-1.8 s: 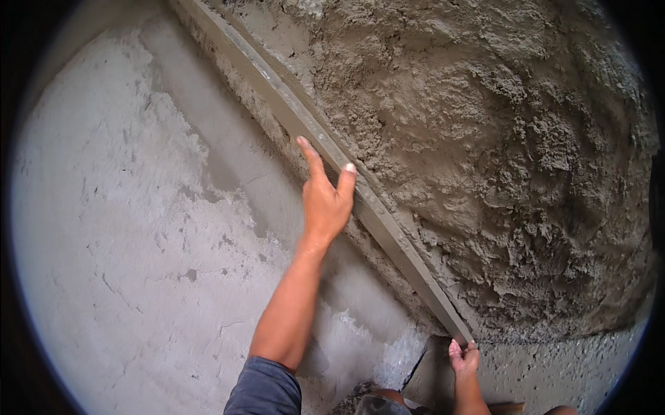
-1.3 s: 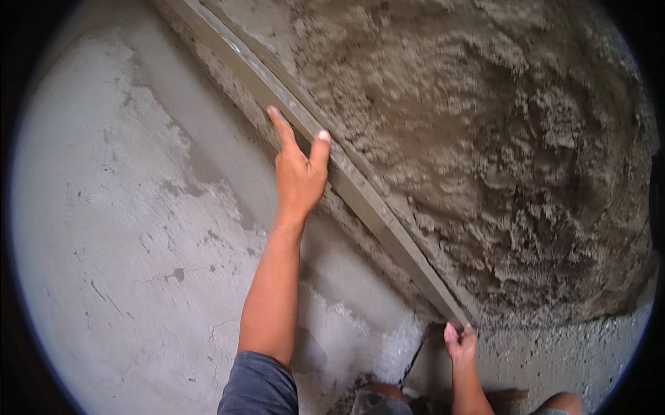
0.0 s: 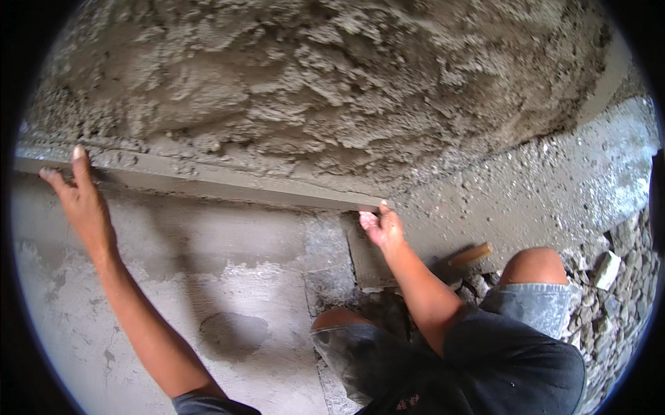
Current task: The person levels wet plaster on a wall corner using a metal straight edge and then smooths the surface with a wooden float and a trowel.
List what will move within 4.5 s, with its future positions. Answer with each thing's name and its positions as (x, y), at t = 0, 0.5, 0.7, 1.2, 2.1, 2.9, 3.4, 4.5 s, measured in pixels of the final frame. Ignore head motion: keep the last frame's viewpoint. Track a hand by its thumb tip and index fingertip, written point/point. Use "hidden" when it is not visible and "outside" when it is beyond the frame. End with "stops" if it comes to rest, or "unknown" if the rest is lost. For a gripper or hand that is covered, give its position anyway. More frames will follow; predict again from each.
long metal straight edge: (88, 166) (63, 129) (56, 118) (65, 133) (73, 126) (86, 153) (100, 170) (91, 144)
left hand: (78, 152)/(53, 167) (101, 148)/(62, 166) (100, 143)/(60, 159) (96, 150)/(59, 166) (96, 142)/(56, 159) (88, 142)/(55, 159) (77, 161)/(62, 160) (94, 157)/(60, 171)

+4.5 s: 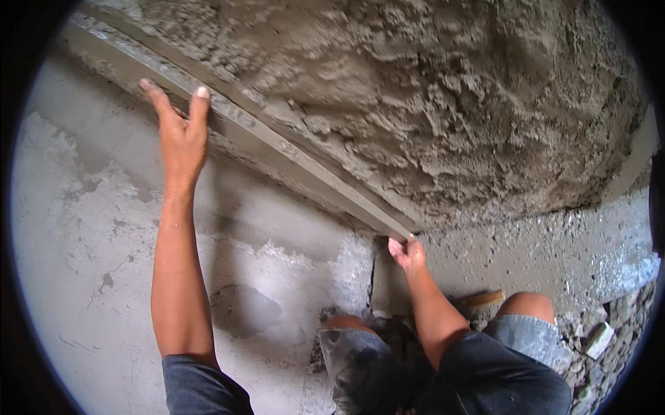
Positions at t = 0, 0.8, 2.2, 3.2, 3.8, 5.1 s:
long metal straight edge: (177, 85) (150, 85) (178, 31) outside hidden hidden
left hand: (193, 93)/(143, 91) (189, 114)/(136, 110) (215, 60)/(150, 56) outside unknown
right hand: (407, 234)/(397, 233) (401, 236)/(391, 237) (429, 222)/(420, 221) (464, 249)/(459, 246) (515, 238)/(513, 242) unknown

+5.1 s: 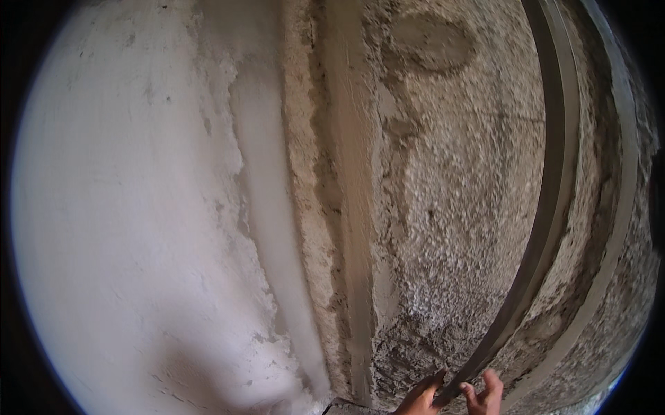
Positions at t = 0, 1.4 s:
long metal straight edge: (556, 187) (440, 164)
left hand: (454, 392)/(448, 368) (456, 348)/(435, 324)
right hand: (464, 385)/(476, 372) (484, 401)/(491, 392)

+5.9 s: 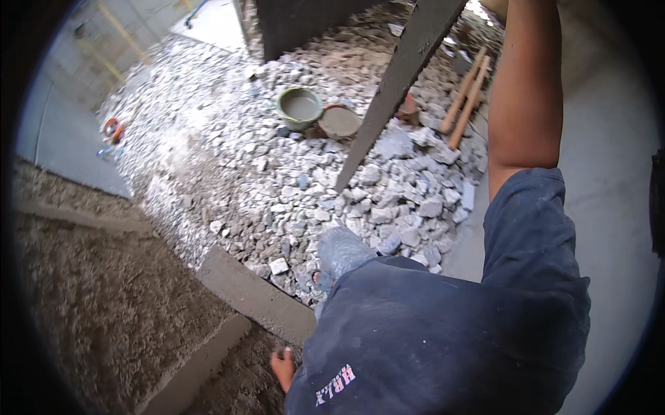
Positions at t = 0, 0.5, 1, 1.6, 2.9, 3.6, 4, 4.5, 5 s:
long metal straight edge: hidden (484, 60) (443, 56) (430, 32) (597, 119) (618, 145) (613, 138) (609, 130) (604, 124)
left hand: (289, 348)/(280, 347) (331, 182)/(320, 160) (526, 57)/(513, 50) outside (532, 162)/(528, 154) (534, 175)/(527, 165) (552, 201)/(550, 191) (566, 218)/(567, 208) (542, 155)/(546, 146)

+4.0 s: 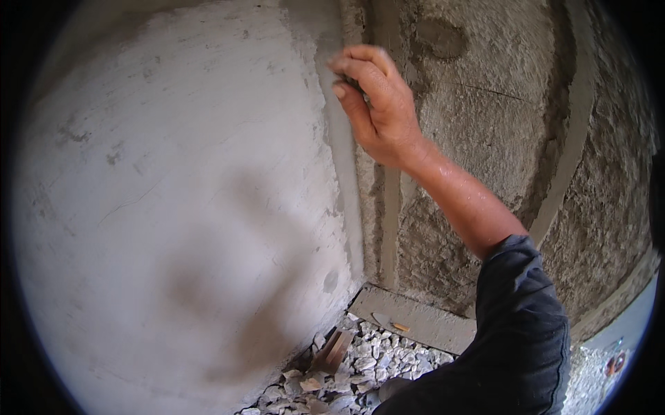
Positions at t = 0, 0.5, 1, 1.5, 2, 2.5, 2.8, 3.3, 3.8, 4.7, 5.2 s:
long metal straight edge: hidden hidden hidden hidden (123, 411) outside outside stops
left hand: outside outside outside outside outside outside (243, 376)/(228, 373) (205, 175)/(192, 157) stops
right hand: (341, 90)/(338, 75) (407, 218)/(401, 198) (407, 301)/(409, 292) (418, 337)/(421, 330) (404, 368)/(409, 365) (395, 325)/(394, 310) (429, 245)/(427, 228) (415, 75)/(411, 62) (409, 67)/(407, 61) (449, 199)/(447, 191) outside

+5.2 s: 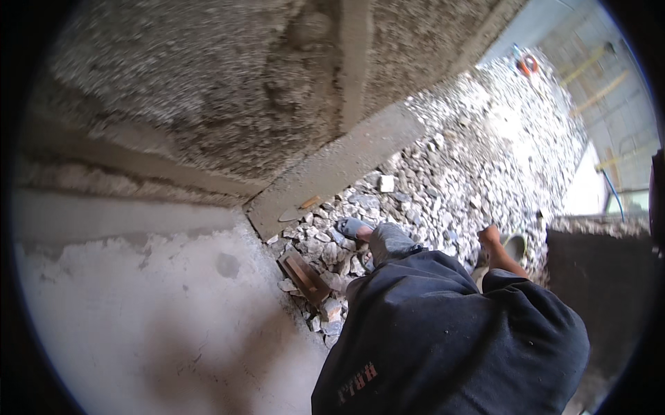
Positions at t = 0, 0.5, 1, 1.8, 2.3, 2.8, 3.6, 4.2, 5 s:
wooden float: (304, 277) (304, 277) (304, 277) (304, 277) (304, 277) (304, 277) (301, 270) (315, 266) (251, 208)
right hand: (480, 231)/(482, 233) (485, 242)/(493, 238) (512, 284)/(514, 285) (507, 260)/(503, 259) (533, 228)/(529, 227) (410, 233)/(405, 235) (366, 210)/(364, 205) (412, 192)/(413, 187) (338, 226)/(337, 222)

